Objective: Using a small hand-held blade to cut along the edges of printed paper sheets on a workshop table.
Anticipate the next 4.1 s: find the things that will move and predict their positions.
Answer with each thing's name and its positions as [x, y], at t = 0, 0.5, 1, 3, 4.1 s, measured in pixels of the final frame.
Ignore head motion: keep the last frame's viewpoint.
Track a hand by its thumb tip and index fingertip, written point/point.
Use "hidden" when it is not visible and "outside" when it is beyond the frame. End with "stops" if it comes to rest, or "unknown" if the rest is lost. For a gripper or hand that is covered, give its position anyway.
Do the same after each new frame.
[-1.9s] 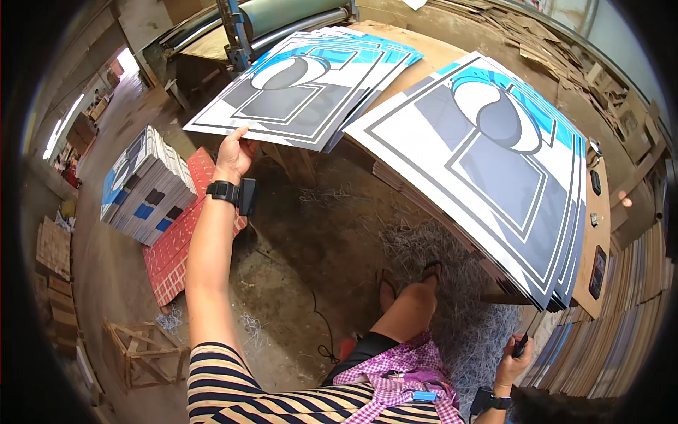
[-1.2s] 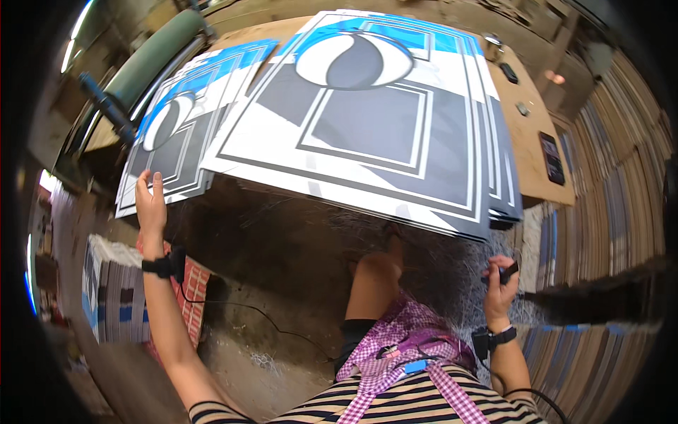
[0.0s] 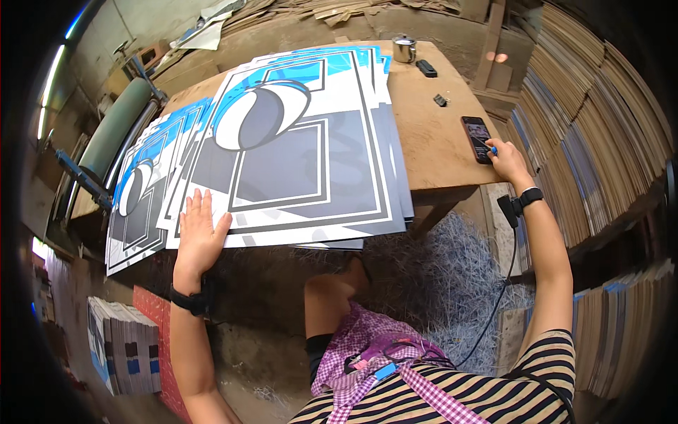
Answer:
black hand blade with blue grip: [493, 151] [485, 135] [440, 197] [398, 260] [397, 331]
basketball-print paper sheet: [281, 151] [284, 150] [284, 153] [272, 208] [281, 206]
left hand: [227, 216]/[205, 193] [219, 219]/[199, 190] [225, 210]/[201, 189] [320, 319]/[332, 299] [306, 324]/[319, 293]
right hand: [493, 151]/[491, 140] [471, 140]/[472, 135] [423, 202]/[425, 205] [399, 260]/[388, 271] [401, 338]/[385, 331]

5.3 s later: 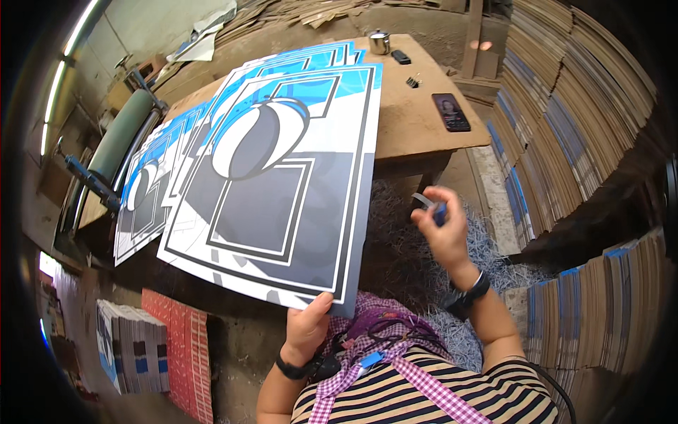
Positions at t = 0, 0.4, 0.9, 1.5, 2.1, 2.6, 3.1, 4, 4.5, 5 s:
black hand blade with blue grip: [436, 212] [478, 130] [458, 105] [430, 226] [388, 277] [382, 262] [377, 253] [467, 172] [451, 209] [431, 233]
basketball-print paper sheet: [267, 182] [272, 173] [271, 176] [267, 179] [261, 191] [264, 190] [262, 192] [278, 216] [281, 186] [295, 184]
left hand: [327, 296]/[325, 270] [321, 308]/[319, 279] [327, 317]/[323, 294] [339, 292]/[342, 275] [334, 286]/[341, 271] [328, 294]/[329, 272] [328, 304]/[328, 278] [253, 380]/[250, 337] [177, 284]/[191, 268] [341, 303]/[360, 271]
right hand: [414, 215]/[430, 195] [473, 133]/[476, 117] [462, 108]/[459, 93] [434, 231]/[416, 216] [385, 296]/[388, 269] [377, 277]/[383, 255] [370, 268]/[378, 246] [473, 145]/[467, 147] [430, 224]/[424, 190] [432, 239]/[418, 237]

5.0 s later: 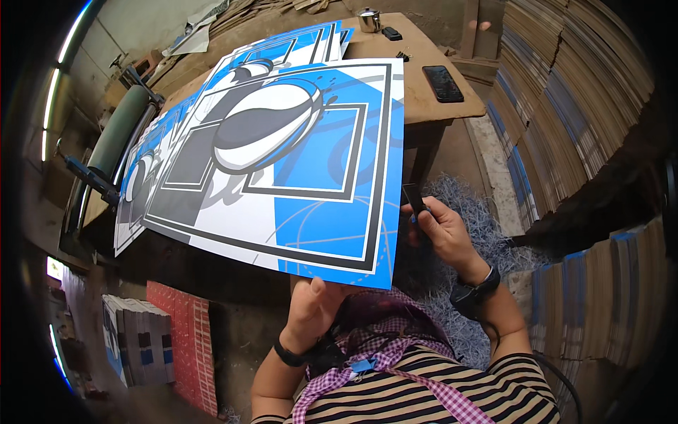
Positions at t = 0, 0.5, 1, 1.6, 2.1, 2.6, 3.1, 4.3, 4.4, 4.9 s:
black hand blade with blue grip: [418, 207] [401, 202] [400, 309] [402, 242] [421, 177] [469, 130] [386, 222] [338, 257] [337, 284] [356, 275]
basketball-print paper sheet: [270, 159] [277, 159] [279, 158] [275, 166] [279, 170] [302, 183] [253, 168] [254, 175] stops
left hand: [319, 281]/[343, 248] [326, 267]/[335, 240] [324, 265]/[329, 237] [341, 281]/[337, 249] [336, 303]/[330, 270] [212, 315]/[232, 284] [233, 316]/[252, 256] [264, 276]/[271, 250] [261, 276]/[270, 250] [269, 277]/[273, 250]
right hand: [419, 213]/[405, 212] [404, 208]/[397, 224] [398, 310]/[387, 305] [394, 260]/[403, 230] [413, 186]/[421, 167] [471, 129]/[460, 133] [382, 218]/[377, 228] [343, 266]/[342, 277] [339, 292]/[341, 295] [361, 280]/[344, 270]

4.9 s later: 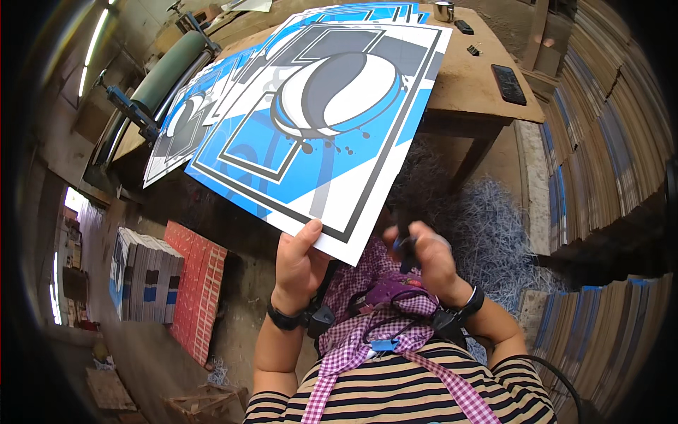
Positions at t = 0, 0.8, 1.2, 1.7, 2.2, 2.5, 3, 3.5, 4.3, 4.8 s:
black hand blade with blue grip: [404, 240] [418, 214] [468, 156] [523, 117] [504, 166] [489, 197] [462, 188] [455, 196] [442, 267] [456, 209]
basketball-print paper sheet: [323, 119] [333, 127] [340, 149] [346, 165] [337, 115] [350, 113] [355, 116] stops
left hand: [316, 222]/[325, 197] [337, 243]/[346, 219] [308, 292]/[320, 257] [265, 319]/[277, 281] [192, 210]/[211, 186] [315, 226]/[359, 194] [369, 209]/[379, 185] [365, 211]/[375, 185] [367, 219]/[376, 191] [385, 232]/[389, 199]
right hand: [409, 246]/[392, 234] [409, 229]/[421, 203] [457, 155]/[467, 142] [523, 107]/[517, 111] [478, 177]/[489, 145] [491, 206]/[477, 177] [464, 194]/[448, 203] [457, 200]/[443, 215] [449, 268]/[433, 258] [446, 220]/[461, 200]

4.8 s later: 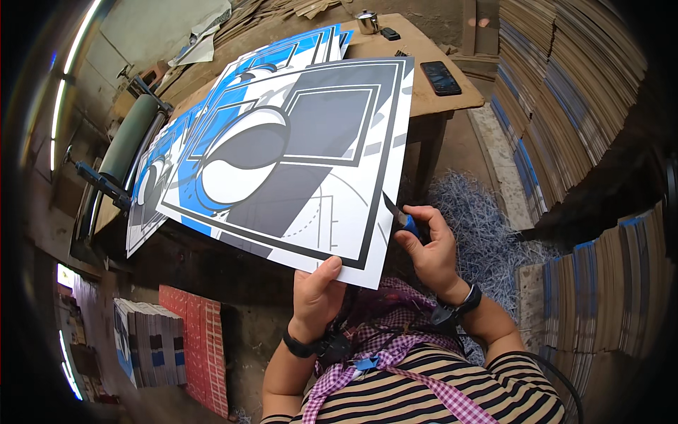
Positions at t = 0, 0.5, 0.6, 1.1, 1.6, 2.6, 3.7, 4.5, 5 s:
black hand blade with blue grip: [404, 219] [410, 191] [417, 177] [440, 120] [460, 128] [474, 194] [436, 159] [367, 161] [357, 163]
basketball-print paper sheet: [286, 161] [284, 164] [286, 167] [285, 177] [294, 178] [260, 159] [141, 225] [156, 212] [148, 203]
left hand: [336, 260]/[335, 228] [335, 271]/[330, 234] [334, 277]/[331, 240] [321, 304]/[323, 268] [290, 315]/[292, 272] [274, 236]/[286, 221] [143, 276]/[141, 267] [152, 252]/[156, 245] [145, 239]/[150, 243]
right hand: [396, 233]/[408, 210] [404, 203]/[414, 186] [409, 188]/[419, 173] [432, 120]/[438, 116] [456, 106]/[453, 110] [478, 162]/[465, 162] [445, 135]/[432, 134] [353, 171]/[358, 154] [342, 175]/[349, 164]

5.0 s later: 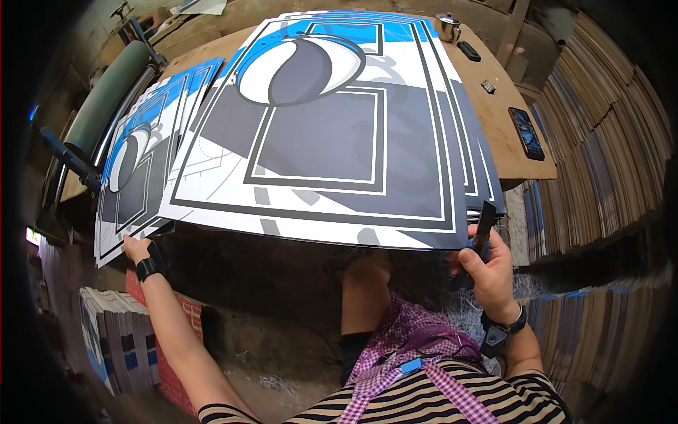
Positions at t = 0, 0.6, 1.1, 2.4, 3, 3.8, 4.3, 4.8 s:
black hand blade with blue grip: [480, 240] [473, 230] [483, 228] [500, 300] [474, 270] [461, 290] [445, 337] [482, 295]
basketball-print paper sheet: [312, 125] [323, 120] [324, 116] [350, 183] [332, 173] [325, 176] [323, 173] [327, 178]
left hand: [125, 230]/[131, 234] [226, 174]/[207, 139] unknown
right hand: [462, 252]/[463, 232] [456, 243]/[453, 232] [456, 236]/[460, 215] [521, 281]/[494, 274] [478, 275]/[461, 280] [465, 297]/[454, 308] [453, 346]/[443, 345] [483, 312]/[473, 288]

